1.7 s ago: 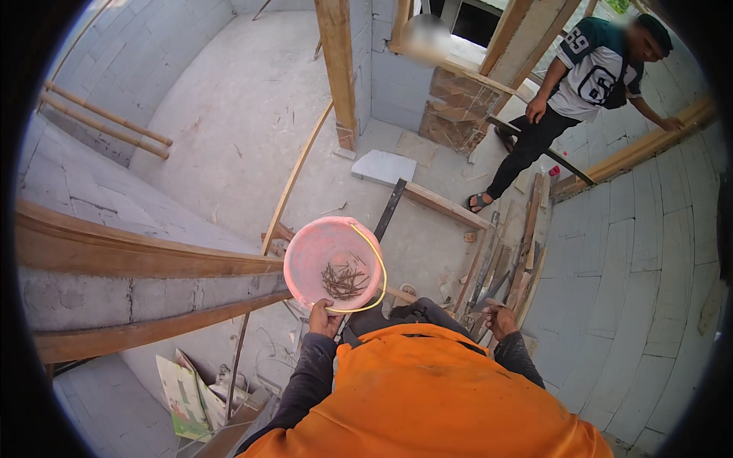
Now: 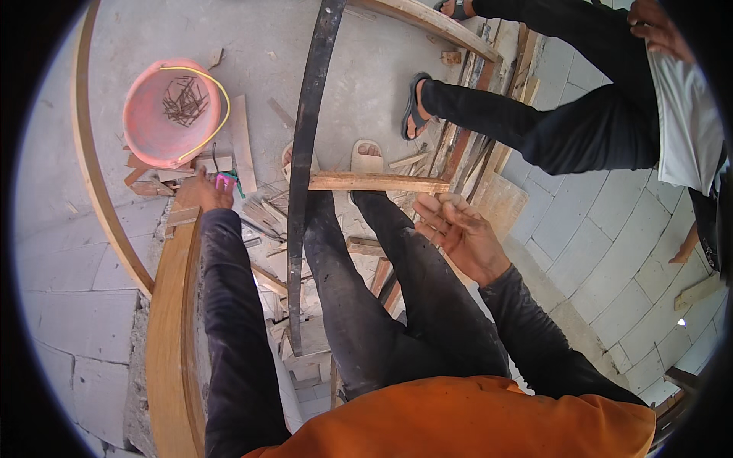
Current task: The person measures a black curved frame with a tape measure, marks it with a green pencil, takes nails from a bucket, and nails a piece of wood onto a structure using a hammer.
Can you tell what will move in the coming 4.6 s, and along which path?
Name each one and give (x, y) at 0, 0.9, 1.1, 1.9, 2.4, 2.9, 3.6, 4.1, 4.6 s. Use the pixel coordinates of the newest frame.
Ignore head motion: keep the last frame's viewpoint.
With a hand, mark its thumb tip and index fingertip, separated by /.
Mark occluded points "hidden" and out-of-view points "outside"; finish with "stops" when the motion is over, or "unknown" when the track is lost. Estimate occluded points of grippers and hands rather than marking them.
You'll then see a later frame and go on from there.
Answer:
pink plastic bucket with yellow handle: (174, 112) (174, 112) (174, 112) (174, 112) (174, 112) (174, 112) (170, 116) (211, 135) outside
small bunch of nails: hidden (268, 420) (244, 443) (236, 444) (355, 427) (321, 340) hidden hidden hidden
left hand: (208, 168)/(212, 170) (265, 423)/(275, 418) (231, 442)/(247, 440) (236, 449)/(247, 440) (358, 438)/(366, 427) (317, 342)/(336, 336) (410, 262)/(423, 274) (371, 279)/(388, 274) (394, 425)/(375, 398)
right hand: (456, 213)/(444, 208) (414, 239)/(423, 227) (406, 225)/(418, 219) (418, 234)/(428, 201) (353, 432)/(342, 405) (378, 375)/(377, 312) (204, 84)/(217, 60) (270, 46)/(263, 37) (434, 450)/(376, 416)

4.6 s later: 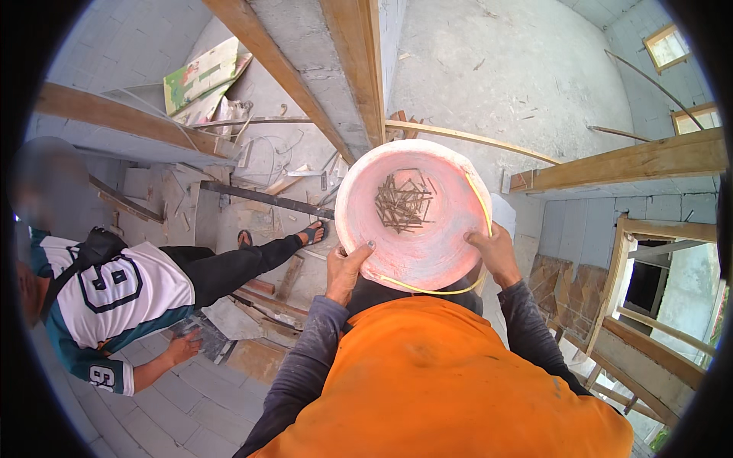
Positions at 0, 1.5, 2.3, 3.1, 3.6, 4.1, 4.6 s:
pink plastic bucket with yellow handle: (412, 215) (381, 199) (398, 187) (406, 184) (413, 191) (399, 180) (426, 192)
left hand: (370, 242)/(367, 237) (353, 240)/(363, 246) (362, 227)/(369, 234) (375, 226)/(379, 229) (375, 229)/(380, 235) (369, 223)/(374, 229) (371, 238)/(373, 233)
right hand: (472, 237)/(470, 229) (610, 59)/(597, 47) (475, 180)/(460, 162) (492, 158)/(472, 141) unknown

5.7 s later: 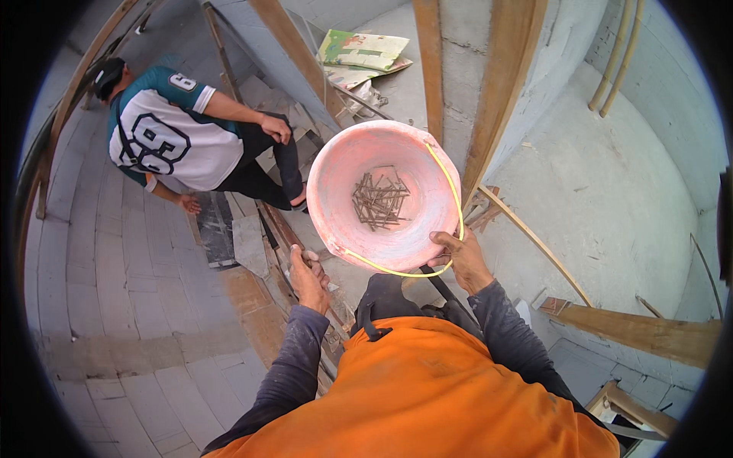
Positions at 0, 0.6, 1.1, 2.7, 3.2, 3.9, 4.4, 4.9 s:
pink plastic bucket with yellow handle: (384, 197) (500, 250) (436, 224) (532, 252) (532, 244) stops
left hand: (293, 248)/(313, 260) (450, 226)/(455, 218) (349, 225)/(363, 223) unknown
right hand: (432, 236)/(432, 227) (508, 307)/(515, 296) (493, 274)/(495, 261) (519, 280)/(517, 282) (510, 283)/(507, 289) (410, 344)/(413, 356) (418, 266)/(447, 263) (334, 158)/(355, 131)

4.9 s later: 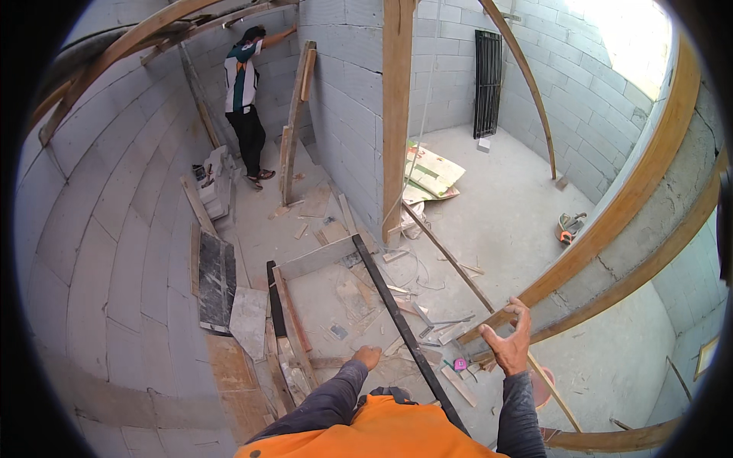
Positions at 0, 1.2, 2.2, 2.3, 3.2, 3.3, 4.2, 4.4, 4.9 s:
left hand: (378, 348)/(374, 353) (362, 342)/(361, 341) (349, 366)/(346, 367) (358, 356)/(354, 357) (388, 363)/(377, 357) (390, 367)/(379, 360) (471, 398)/(467, 397) (488, 389)/(485, 388) (470, 379)/(465, 376)
right hand: (481, 330)/(506, 311) (398, 256)/(416, 217) (463, 424)/(473, 430) (454, 425)/(464, 432) (442, 437)/(442, 449) (442, 452)/outside outside (343, 438)/(342, 433) (344, 424)/(346, 421)

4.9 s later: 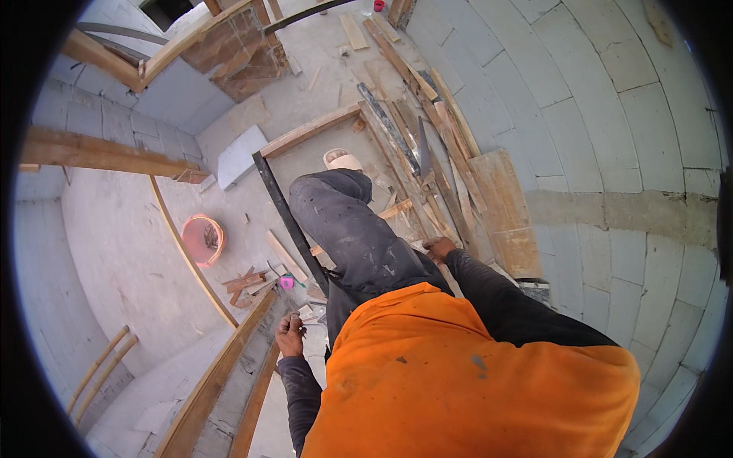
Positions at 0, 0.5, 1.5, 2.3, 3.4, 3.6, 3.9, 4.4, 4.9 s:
hatchet-style hammer with wooden handle: (436, 220) (436, 220) (436, 201) (453, 204) (440, 206) (444, 209) (446, 217) (446, 214) (458, 216)
small bunch of nails: hidden hidden (378, 210) hidden hidden (409, 222) (422, 230) (427, 231) hidden
left hand: (294, 316)/(299, 316) (318, 348)/(321, 350) (377, 199)/(376, 203) (390, 197)/(388, 200) (391, 192)/(390, 194) (409, 217)/(409, 223) (426, 232)/(424, 238) (430, 228)/(430, 235) (401, 205)/(394, 203)
right hand: (426, 246)/(422, 246) (453, 258)/(449, 247) (435, 208)/(442, 201) (448, 226)/(447, 228) (425, 231)/(428, 233) (425, 225)/(423, 226) (430, 231)/(427, 232) (433, 232)/(432, 237) (438, 232)/(437, 238)

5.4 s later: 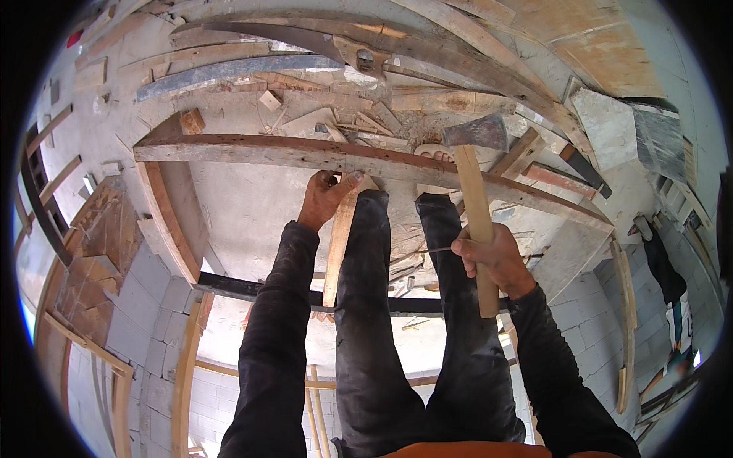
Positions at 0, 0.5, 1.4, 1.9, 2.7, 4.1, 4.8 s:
hatchet-style hammer with wooden handle: (476, 206) (473, 193) (470, 169) (455, 161) (465, 102) (436, 147) (426, 153)
single steel nail: (439, 250) (421, 233) (352, 135) (359, 135) stops
left hand: (359, 180)/(353, 174) (354, 177)/(349, 174) (353, 121)/(353, 129) (354, 131)/(359, 138) (357, 132)/(360, 136) (353, 168)/(353, 164) (356, 174)/(355, 170)
right hand: (455, 244)/(461, 248) (446, 226)/(451, 230) (455, 186)/(459, 174) (450, 184)/(458, 155) (455, 131)/(467, 87) (440, 165)/(442, 129) (434, 149)/(437, 111)

